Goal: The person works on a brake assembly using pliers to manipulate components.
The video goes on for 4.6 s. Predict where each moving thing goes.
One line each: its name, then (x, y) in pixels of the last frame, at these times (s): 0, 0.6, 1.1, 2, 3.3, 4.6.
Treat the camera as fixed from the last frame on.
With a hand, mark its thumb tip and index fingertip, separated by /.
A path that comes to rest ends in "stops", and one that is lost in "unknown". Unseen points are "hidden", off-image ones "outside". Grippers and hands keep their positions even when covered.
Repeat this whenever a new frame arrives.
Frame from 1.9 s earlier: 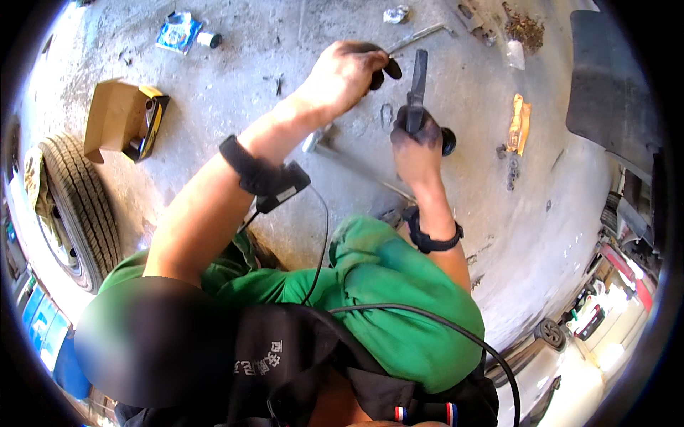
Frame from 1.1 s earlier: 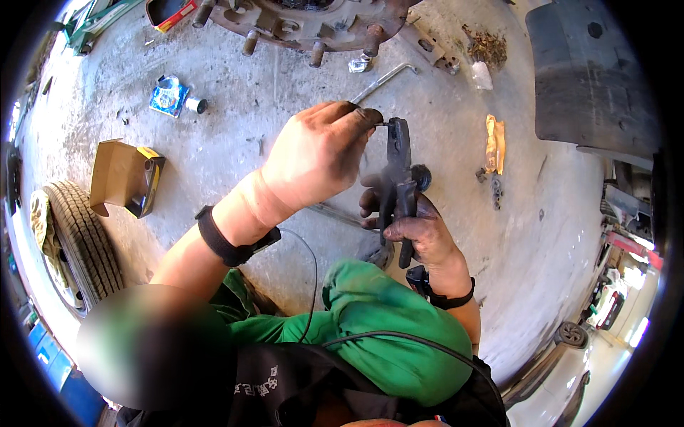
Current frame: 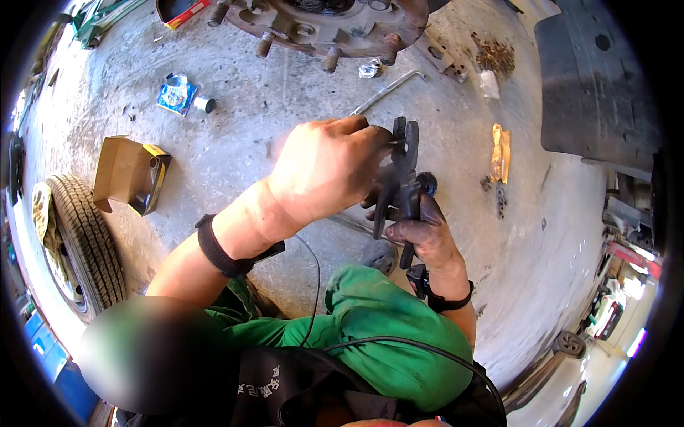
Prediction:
black pliers: (404, 181) (407, 177) (413, 168) (404, 169) (398, 157) (401, 167)
thin metal cotter pin: hidden hidden hidden (376, 156) (388, 128) (394, 138)
left hand: (372, 152)/(381, 143) (368, 166)/(378, 159) (387, 165)/(397, 161) (410, 186)/(407, 140) (423, 198)/(404, 158) (386, 134)/(380, 156)
right hand: (398, 232)/(376, 178) (405, 207)/(423, 150) (412, 206)/(443, 152) (401, 201)/(414, 162) (377, 196)/(376, 183) (386, 214)/(383, 194)

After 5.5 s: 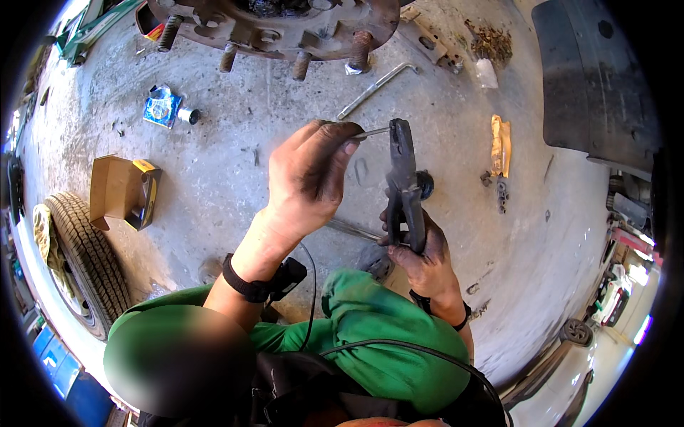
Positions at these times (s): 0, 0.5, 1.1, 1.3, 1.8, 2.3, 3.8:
black pliers: (404, 183) (404, 184) (387, 173) (386, 171) (372, 178) (376, 183) (230, 141)
thin metal cotter pin: (373, 132) (373, 142) (361, 136) (361, 134) (343, 145) (335, 155) (168, 146)
left hand: (348, 143)/(353, 131) (386, 158)/(358, 160) (377, 154)/(337, 160) (376, 156)/(341, 156) (356, 166)/(319, 162) (343, 182)/(317, 154) (150, 183)/(160, 188)
right hand: (391, 251)/(389, 220) (399, 223)/(401, 202) (388, 209)/(389, 185) (388, 203)/(390, 181) (377, 210)/(381, 191) (395, 216)/(402, 187) (260, 208)/(252, 188)

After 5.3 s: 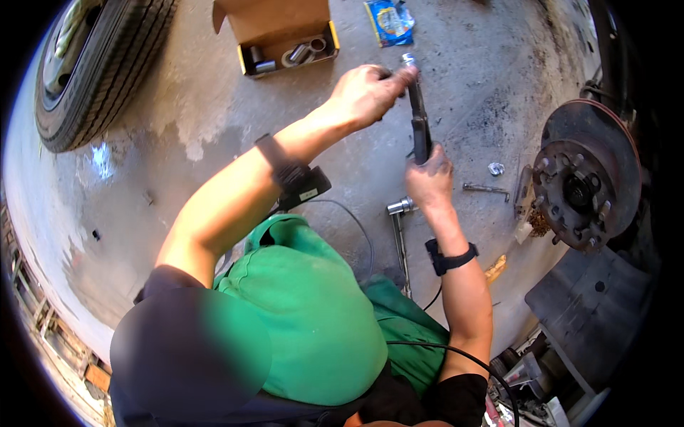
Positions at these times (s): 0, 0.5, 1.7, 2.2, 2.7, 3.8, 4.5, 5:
black pliers: (418, 116) (409, 113) (420, 146) (439, 137) (453, 134) (425, 173) (408, 161) (416, 168)
thin metal cotter pin: hidden (401, 72) (421, 83) (437, 83) (449, 84) (481, 143) (568, 192) hidden
left hand: (415, 80)/(391, 100) (393, 32)/(403, 53) (432, 60)/(433, 73) (446, 52)/(449, 72) (466, 118)/(443, 104) (470, 152)/(487, 143) (571, 201)/(581, 198) (576, 192)/(591, 198)
right hand: (417, 160)/(425, 154) (393, 163)/(403, 158) (372, 229)/(379, 196) (406, 229)/(407, 189) (429, 194)/(438, 179) (423, 176)/(421, 174) (409, 189)/(406, 181) (430, 179)/(425, 170)

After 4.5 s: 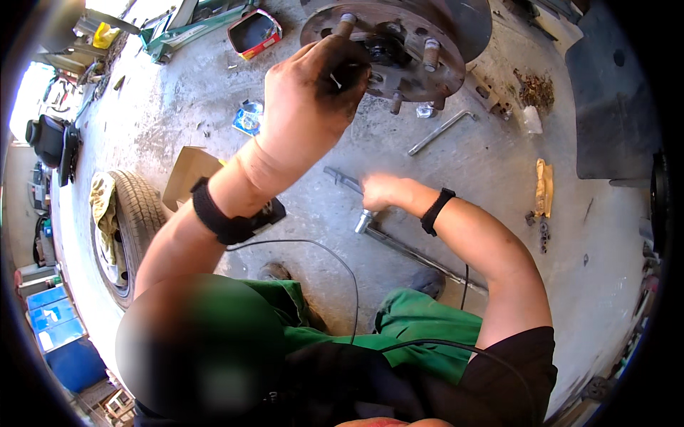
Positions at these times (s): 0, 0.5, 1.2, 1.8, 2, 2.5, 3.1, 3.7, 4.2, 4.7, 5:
left hand: (361, 72)/(362, 54) (360, 59)/(366, 38) (373, 56)/(379, 47) (379, 53)/(389, 40) (378, 52)/(387, 41) (377, 54)/(387, 42) (375, 52)/(377, 45) (378, 73)/(385, 39) (370, 71)/(380, 45) (376, 55)/(380, 40) (376, 74)/(376, 59)
right hand: (372, 202)/(371, 196) (367, 182)/(365, 178) (374, 183)/(370, 182) (378, 185)/(372, 182) (377, 185)/(372, 183) (377, 187)/(373, 185) (375, 185)/(369, 183) (373, 180)/(367, 180) (374, 184)/(368, 183) (376, 184)/(370, 182) (378, 179)/(376, 174)

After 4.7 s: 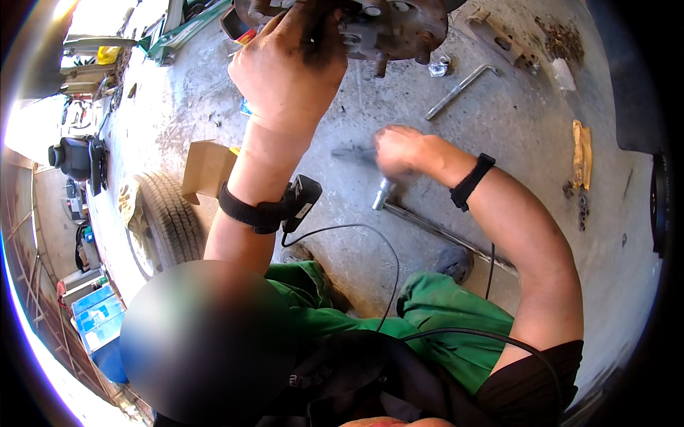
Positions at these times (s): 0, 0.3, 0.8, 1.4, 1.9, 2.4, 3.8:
black pliers: (361, 157) (367, 157) (376, 145) (390, 124) (405, 125) (418, 117) (413, 81)
left hand: (335, 16)/outside (343, 37)/(336, 20) (378, 139)/(377, 139) (408, 128)/(393, 158) (422, 131)/(398, 143) (424, 120)/(400, 121) (439, 123)/(443, 132)
right hand: (389, 157)/(385, 155) (393, 151)/(392, 145) (397, 167)/(392, 147) (411, 188)/(410, 182) (419, 181)/(408, 170) (441, 186)/(408, 163) (427, 154)/(426, 115)

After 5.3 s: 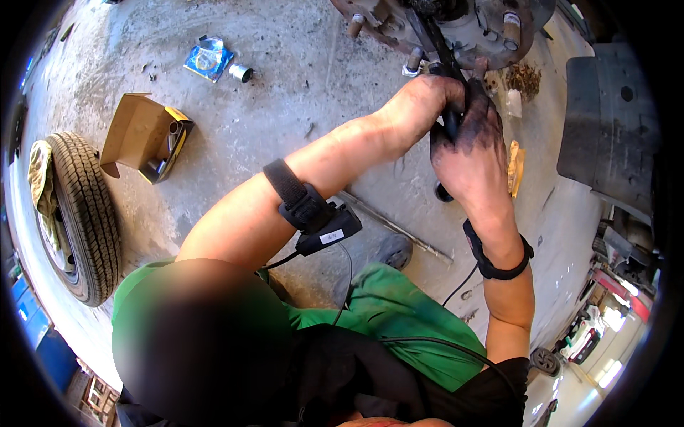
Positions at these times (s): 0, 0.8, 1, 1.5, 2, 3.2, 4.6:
black pliers: (445, 62) (438, 52) (435, 50) (467, 113) (412, 96) (430, 77) (439, 66)
left hand: (460, 103)/(467, 114) (466, 88)/(477, 87) (463, 86)/(475, 87) (466, 55)/(485, 74) (437, 112)/(442, 125) (450, 116)/(450, 124) (468, 81)/(475, 90)
right hand: (444, 122)/(473, 86) (441, 118)/(451, 85) (439, 124)/(446, 91) (454, 156)/(442, 152) (424, 183)/(418, 163) (432, 156)/(432, 143) (460, 147)/(459, 132)

